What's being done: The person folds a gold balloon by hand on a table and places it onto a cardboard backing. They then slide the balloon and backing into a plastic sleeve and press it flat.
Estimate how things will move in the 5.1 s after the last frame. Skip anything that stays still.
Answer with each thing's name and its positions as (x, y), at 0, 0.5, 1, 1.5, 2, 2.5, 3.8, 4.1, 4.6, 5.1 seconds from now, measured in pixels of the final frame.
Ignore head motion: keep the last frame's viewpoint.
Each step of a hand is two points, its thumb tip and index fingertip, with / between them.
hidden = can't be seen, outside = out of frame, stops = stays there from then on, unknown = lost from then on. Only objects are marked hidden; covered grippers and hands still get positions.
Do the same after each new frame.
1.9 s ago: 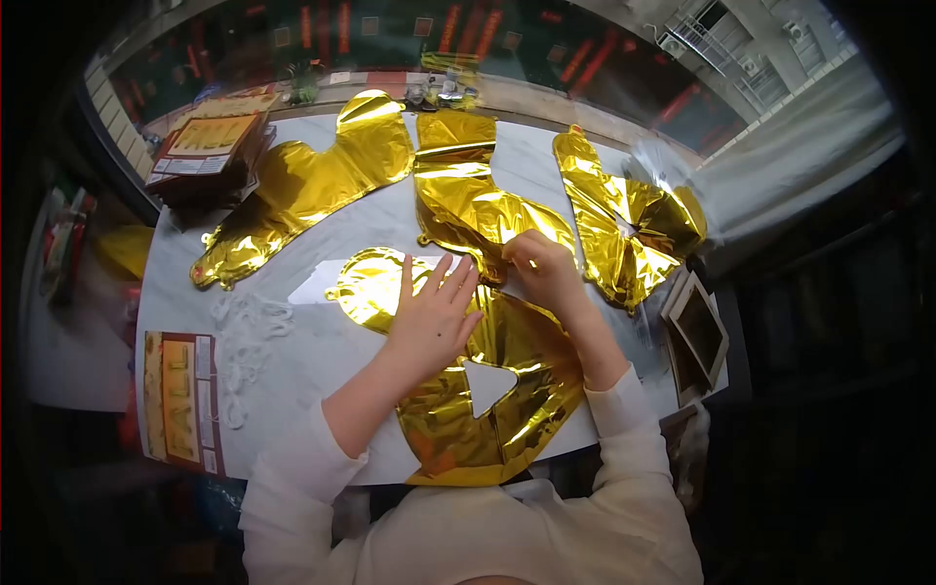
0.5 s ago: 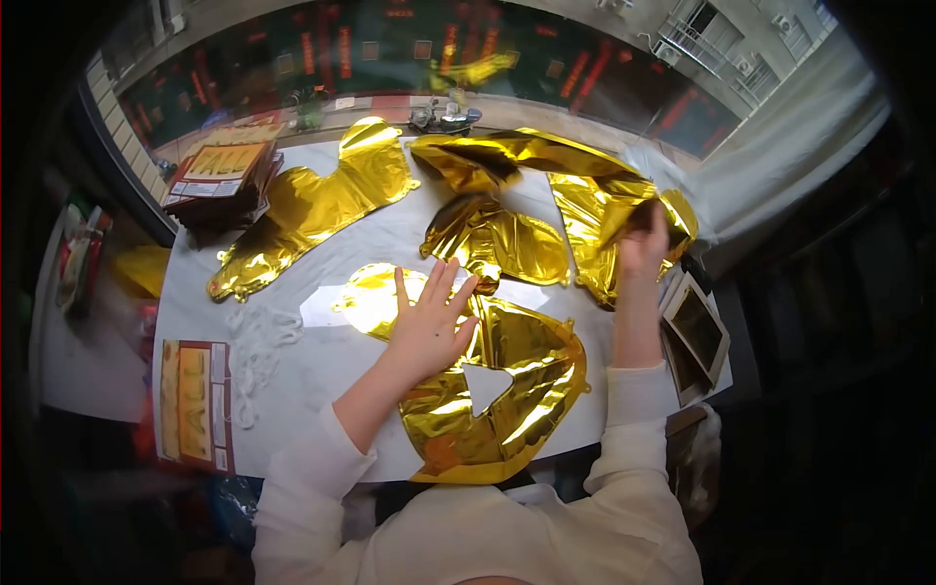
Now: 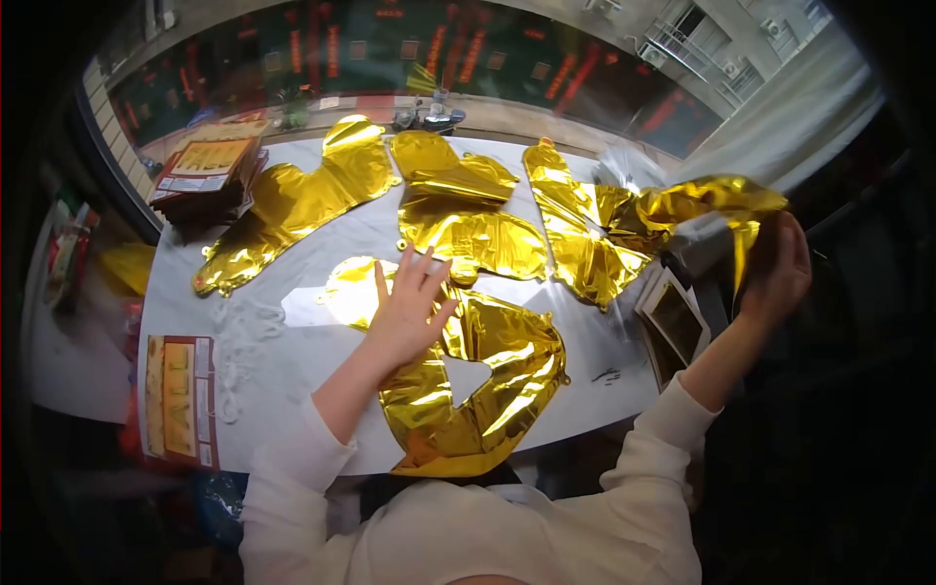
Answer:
gold foil letter L balloon: (709, 202) (616, 395) (518, 442) (397, 362) (432, 392) (429, 381) (454, 350) (453, 343) (360, 383) (360, 383)
left hand: (451, 306)/(448, 268) (424, 298)/(433, 261) (344, 292)/(468, 302) (330, 365)/(308, 311) (306, 428)/(289, 382) (344, 313)/(343, 303) (349, 382)/(366, 346) (351, 368)/(367, 334) (215, 278)/(202, 255) (215, 289)/(179, 272)
right hand: (783, 223)/(782, 210) (731, 262)/(693, 253) (506, 329)/(485, 316) (465, 357)/(451, 331) (544, 354)/(545, 334) (528, 335)/(537, 322) (525, 379)/(536, 344) (535, 369)/(545, 339) (274, 297)/(280, 296) (246, 285)/(247, 282)

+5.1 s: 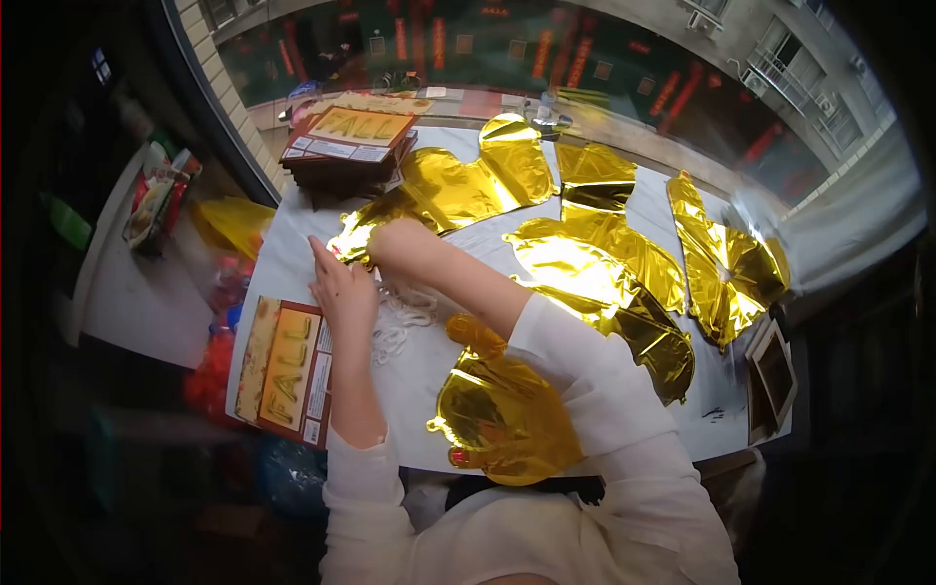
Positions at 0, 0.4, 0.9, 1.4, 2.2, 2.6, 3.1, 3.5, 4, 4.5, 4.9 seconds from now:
gold foil letter F balloon: (450, 186) (455, 182) (523, 125) (743, 127) (699, 332) (589, 294) (574, 355) (555, 360) (551, 362) (561, 363) (561, 360)
left hand: (354, 263)/(312, 238) (355, 266)/(348, 244) (388, 261)/(381, 249) (390, 254)/(381, 232) (613, 469)/(623, 448) (490, 356)/(520, 336) (489, 437)/(491, 384) (461, 445)/(444, 402) stops
right hand: (392, 265)/(392, 263) (382, 244)/(393, 235) (592, 105)/(580, 101) (843, 141)/(819, 105) (871, 240)/(856, 205) (734, 344)/(738, 333) (729, 353)/(718, 325) (619, 387)/(620, 339) (584, 403)/(586, 349) stops

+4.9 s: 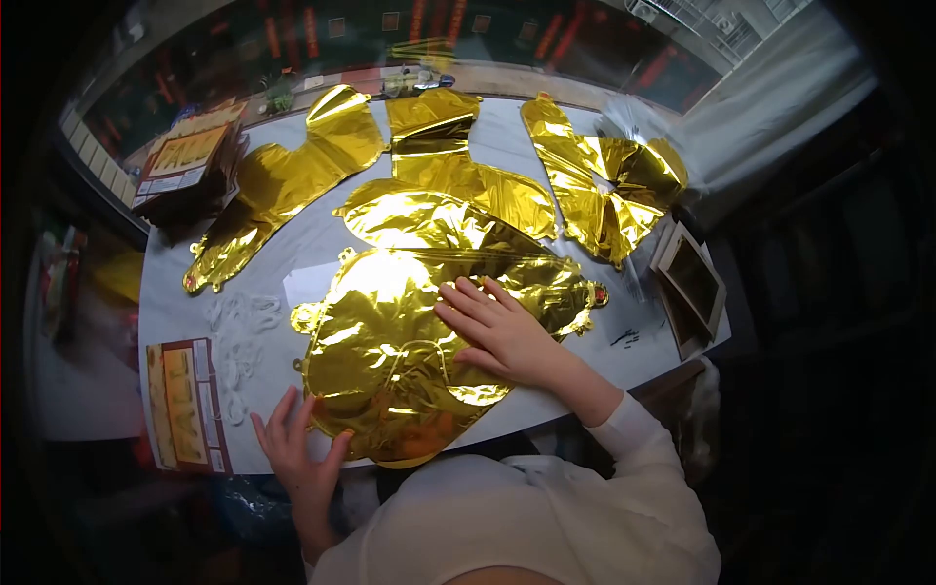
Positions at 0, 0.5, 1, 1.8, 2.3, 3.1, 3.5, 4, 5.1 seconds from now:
gold foil letter F balloon: (427, 322) (420, 330) (419, 332) (432, 334) (434, 335) (441, 326) (434, 326) (441, 326) (448, 310)
left hand: (344, 438)/(310, 400) (345, 438)/(311, 400) (341, 439)/(309, 404) (381, 474)/(352, 406) (396, 462)/(406, 447) (306, 441)/(318, 406) (315, 421)/(327, 404) (316, 426)/(323, 421) (347, 272)/(346, 271)
right hand: (455, 358)/(439, 303) (458, 356)/(441, 305) (462, 350)/(445, 303) (448, 451)/(433, 432) (450, 452)/(438, 438) (498, 402)/(488, 384) (495, 395)/(491, 385) (498, 392)/(492, 383) (487, 336)/(484, 333)

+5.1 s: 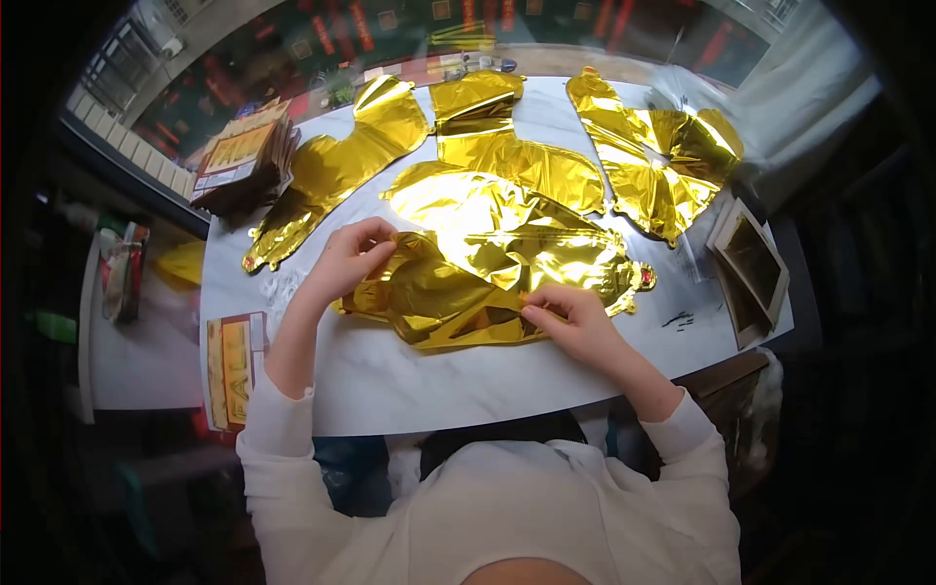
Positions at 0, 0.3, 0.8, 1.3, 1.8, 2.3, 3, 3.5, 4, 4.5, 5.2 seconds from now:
left hand: (392, 249)/(393, 248) (370, 243)/(368, 227) (393, 366)/(397, 332) (356, 333)/(332, 285) (358, 358)/(351, 301) (365, 351)/(349, 290) (363, 348)/(362, 303) (367, 322)/(365, 284) (362, 311)/(374, 287) (391, 311)/(386, 268) (389, 305)/(407, 281)
right hand: (527, 311)/(526, 309) (527, 313)/(527, 311) (526, 308)/(529, 309) (533, 344)/(527, 340) (531, 371)/(506, 350) (529, 371)/(499, 334) (547, 251)/(544, 222) (552, 246)/(563, 236) (557, 244)/(567, 238) (558, 245)/(566, 238) (557, 246)/(554, 234)

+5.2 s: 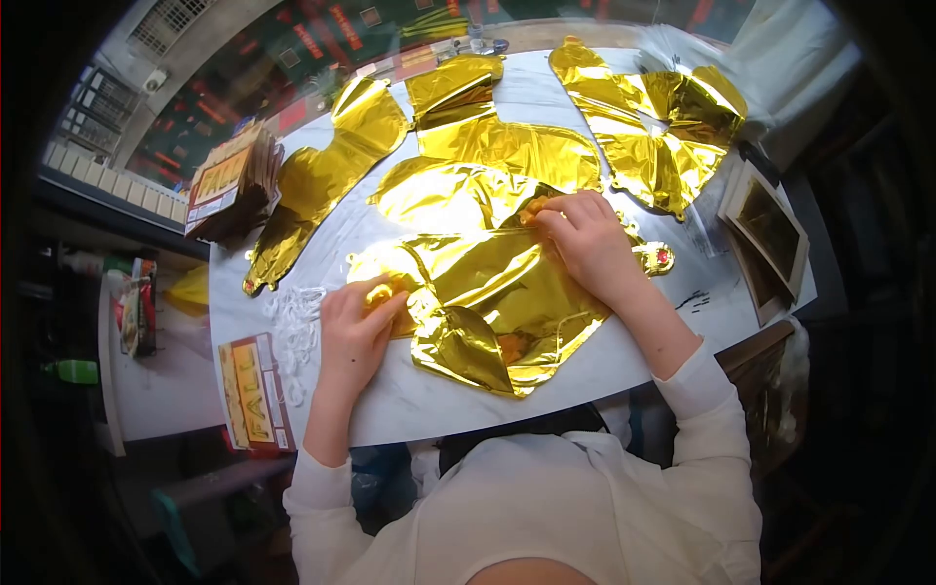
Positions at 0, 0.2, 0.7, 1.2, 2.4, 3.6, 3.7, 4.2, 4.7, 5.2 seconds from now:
gold foil letter A balloon: (461, 202) (461, 200) (471, 201) (473, 201) (449, 204) (435, 212) (436, 210) (435, 210) (437, 211) (451, 213)
left hand: (384, 314)/(397, 289) (391, 316)/(408, 297) (410, 316)/(410, 273) (414, 317)/(407, 271) (415, 320)/(403, 273) (397, 320)/(401, 275) (398, 319)/(402, 276) (401, 322)/(401, 280) (418, 312)/(427, 264) (449, 353)/(465, 305)
right hand: (552, 234)/(547, 221) (555, 243)/(540, 233) (547, 252)/(535, 229) (580, 323)/(575, 300) (535, 395)/(531, 300) (510, 391)/(498, 382) (517, 382)/(505, 372) (538, 367)/(507, 344) (531, 372)/(493, 338) (536, 387)/(490, 356)

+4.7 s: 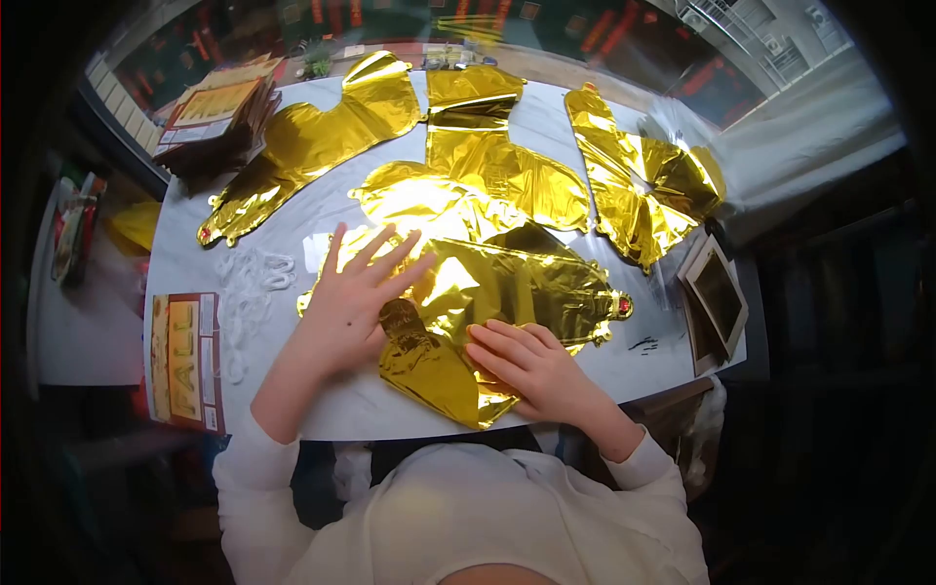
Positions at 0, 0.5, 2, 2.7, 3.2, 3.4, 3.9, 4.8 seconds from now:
gold foil letter A balloon: (446, 209) (455, 215) (461, 219) (459, 221) (470, 226) (469, 223) (462, 222) (462, 217)
left hand: (400, 306)/(422, 259) (418, 355)/(446, 308) (419, 373)/(419, 311) (426, 397)/(424, 336) (448, 370)/(456, 313) (450, 368)/(457, 310) unknown
right hand: (498, 386)/(472, 347) (501, 400)/(466, 363) (537, 346)/(549, 317) (539, 354)/(546, 341) (557, 310)/(560, 303) (540, 263)/(540, 256) (522, 277)/(523, 263) (531, 277)/(530, 268)

